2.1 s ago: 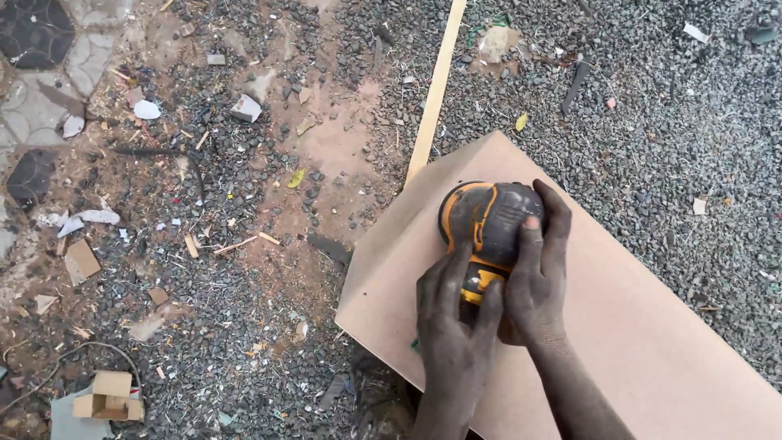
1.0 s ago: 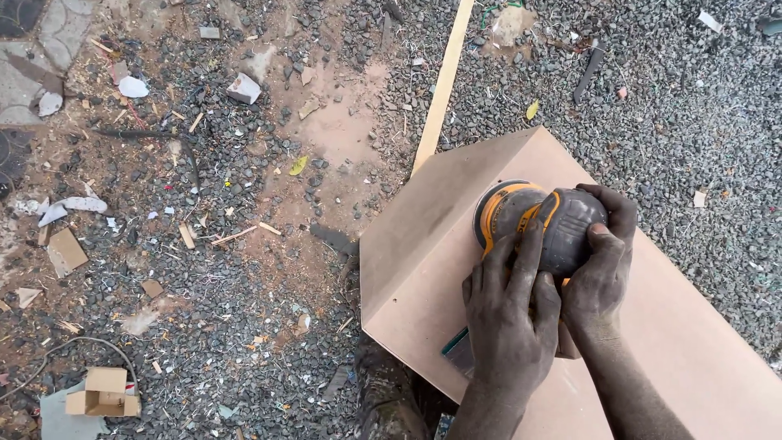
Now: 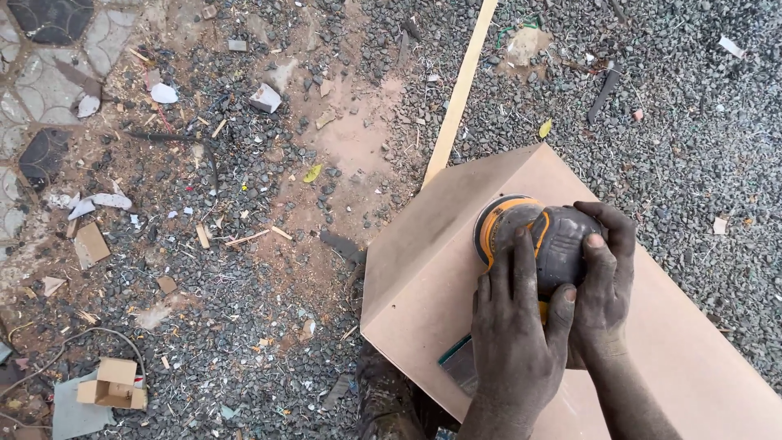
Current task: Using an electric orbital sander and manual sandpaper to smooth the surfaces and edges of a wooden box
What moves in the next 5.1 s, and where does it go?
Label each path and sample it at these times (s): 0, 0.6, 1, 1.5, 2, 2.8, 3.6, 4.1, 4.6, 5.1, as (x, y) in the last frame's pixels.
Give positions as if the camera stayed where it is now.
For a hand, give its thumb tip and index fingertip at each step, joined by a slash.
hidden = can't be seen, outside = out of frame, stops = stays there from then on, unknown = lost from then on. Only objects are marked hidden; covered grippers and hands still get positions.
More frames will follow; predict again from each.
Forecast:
left hand: (568, 287)/(522, 230) (549, 276)/(501, 235) (539, 275)/(499, 246) (565, 299)/(506, 232) (566, 265)/(508, 202) (549, 276)/(505, 214) (543, 275)/(496, 216) (550, 266)/(515, 203) (541, 278)/(502, 209) (529, 267)/(507, 204)
right hand: (593, 238)/(585, 212) (567, 224)/(558, 227) (578, 245)/(534, 247) (594, 269)/(564, 245) (574, 250)/(556, 225) (559, 269)/(539, 239) (553, 269)/(534, 237) (551, 266)/(538, 236) (545, 273)/(532, 243) (554, 269)/(541, 236)

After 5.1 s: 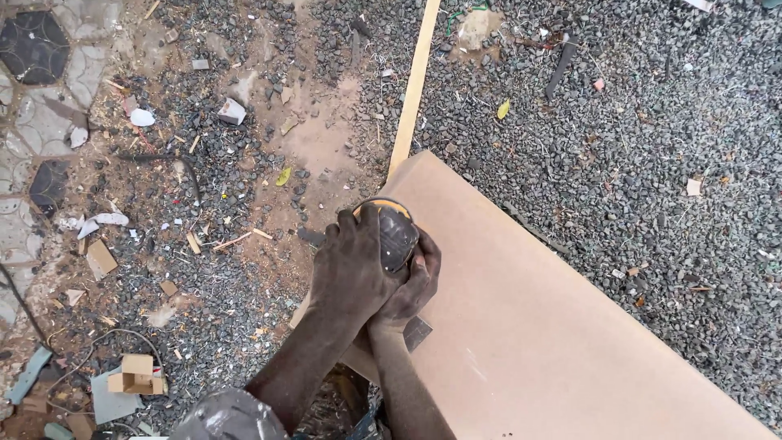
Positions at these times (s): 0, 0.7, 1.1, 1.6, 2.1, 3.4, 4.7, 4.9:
left hand: (390, 265)/(367, 214) (393, 263)/(347, 211) (391, 260)/(358, 206) (409, 254)/(361, 205) (420, 273)/(369, 219) (391, 258)/(350, 203) (428, 209)/(389, 148) (464, 215)/(436, 150)
right hand: (416, 265)/(410, 236) (396, 259)/(388, 230) (404, 262)/(399, 233) (410, 251)/(404, 228) (417, 264)/(412, 243) (410, 255)/(400, 227) (440, 201)/(435, 177) (482, 204)/(482, 185)

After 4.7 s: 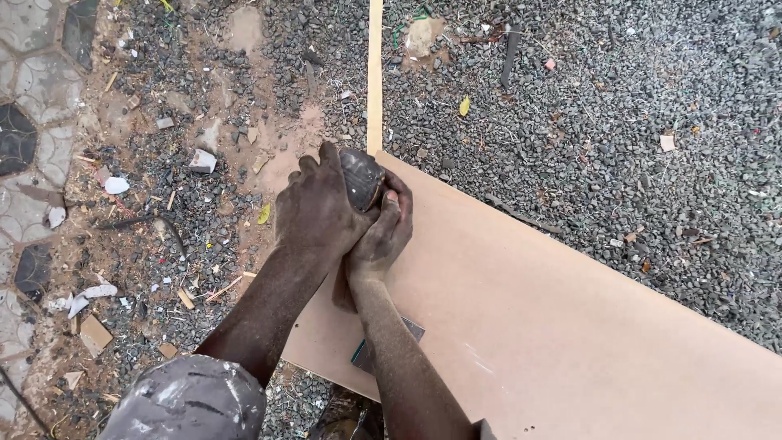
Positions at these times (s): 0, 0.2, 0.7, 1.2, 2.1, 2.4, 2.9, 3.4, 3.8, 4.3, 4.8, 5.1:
left hand: (385, 205)/(333, 152) (424, 205)/(381, 145) (454, 271)/(420, 214) (358, 300)/(313, 255) (384, 217)/(332, 162) (409, 216)/(372, 160) (315, 355)/(260, 323) outside/(276, 422) outside (402, 419)/(377, 368) (586, 402)/(604, 368) (505, 406)/(477, 339)
right hand: (392, 193)/(385, 172) (440, 191)/(437, 172) (423, 257)/(423, 234) (372, 284)/(365, 256) (393, 202)/(382, 180) (425, 202)/(417, 180) (323, 349)/(309, 322) outside/(318, 415) outside (415, 408)/(412, 363) (617, 418)/(619, 392) (611, 411)/(620, 385)

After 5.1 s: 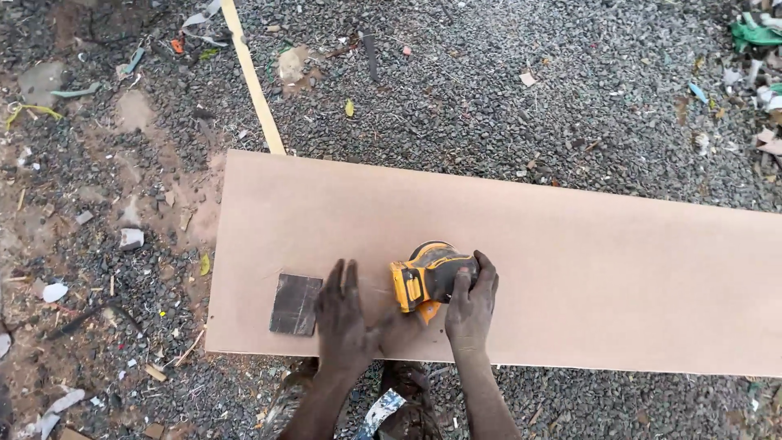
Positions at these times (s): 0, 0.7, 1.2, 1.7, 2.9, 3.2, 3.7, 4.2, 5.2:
dark folded sandpaper: (296, 306) (204, 297) (270, 214) (226, 113) outside (433, 4) outside outside (274, 83)
left hand: (395, 304)/(354, 260) (218, 314)/(194, 273) (253, 243)/(268, 187) (227, 134)/(225, 98) outside (421, 4)/(434, 10) outside outside/(358, 1) (434, 201)/(465, 255)
right hand: (465, 269)/(479, 253) (185, 313)/(238, 297) (282, 217)/(308, 227) (233, 133)/(252, 118) (374, 33)/(373, 50) (414, 41)/(411, 52) (350, 5)/(349, 21) outside (269, 64)/(279, 89)

